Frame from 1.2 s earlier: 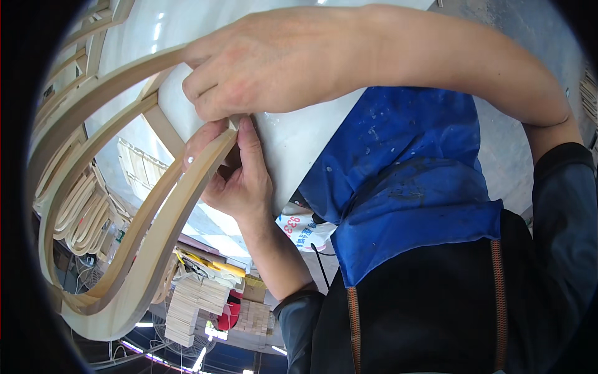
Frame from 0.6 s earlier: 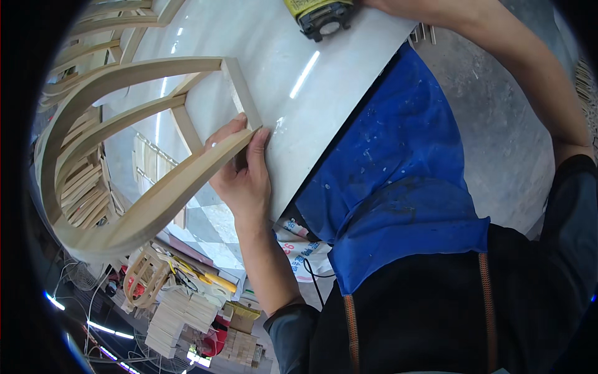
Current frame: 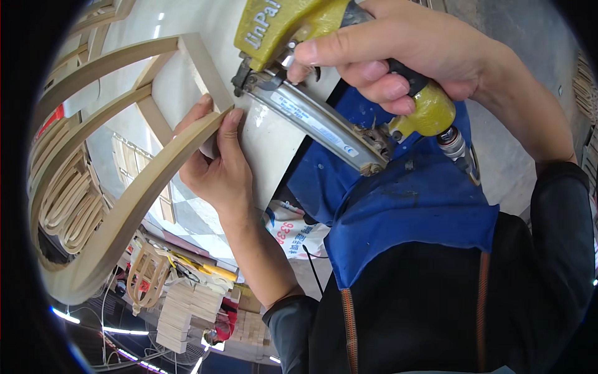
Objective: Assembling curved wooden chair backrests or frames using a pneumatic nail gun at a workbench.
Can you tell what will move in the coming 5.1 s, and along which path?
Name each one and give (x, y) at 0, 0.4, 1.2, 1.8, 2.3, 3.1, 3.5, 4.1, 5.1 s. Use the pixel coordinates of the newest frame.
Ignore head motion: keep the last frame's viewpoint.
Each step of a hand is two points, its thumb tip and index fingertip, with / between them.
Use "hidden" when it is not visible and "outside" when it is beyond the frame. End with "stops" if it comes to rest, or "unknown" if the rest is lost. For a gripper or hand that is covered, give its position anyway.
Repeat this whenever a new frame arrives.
curved wooden frame: (140, 192) (145, 186) (147, 185) (143, 191) (139, 196) (92, 155) (106, 144) (112, 139) (109, 138)
yellow pneumatic nail gun: (332, 79) (329, 80) (318, 79) (314, 87) (327, 70) (326, 48) (332, 56) stops
right hand: (299, 39)/(362, 57) (278, 42)/(353, 60) (280, 33)/(357, 45) (293, 53)/(340, 75) (273, 32)/(325, 65) (349, 63)/(317, 40) (350, 74)/(323, 47) (355, 86)/(332, 59) (349, 80)/(325, 57)

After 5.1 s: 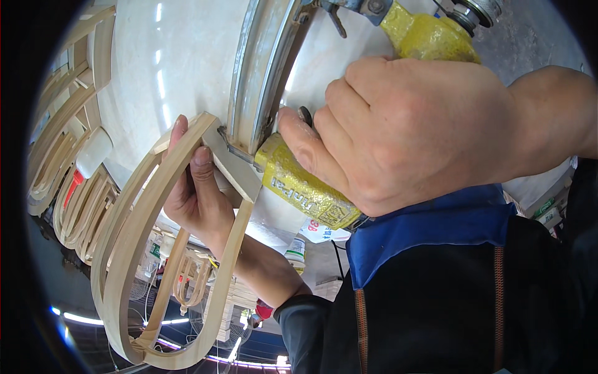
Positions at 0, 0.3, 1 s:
yellow pneumatic nail gun: (335, 112) (327, 100) (322, 89)
right hand: (354, 132)/(325, 109) (334, 119)/(304, 102) (329, 108)/(315, 87)

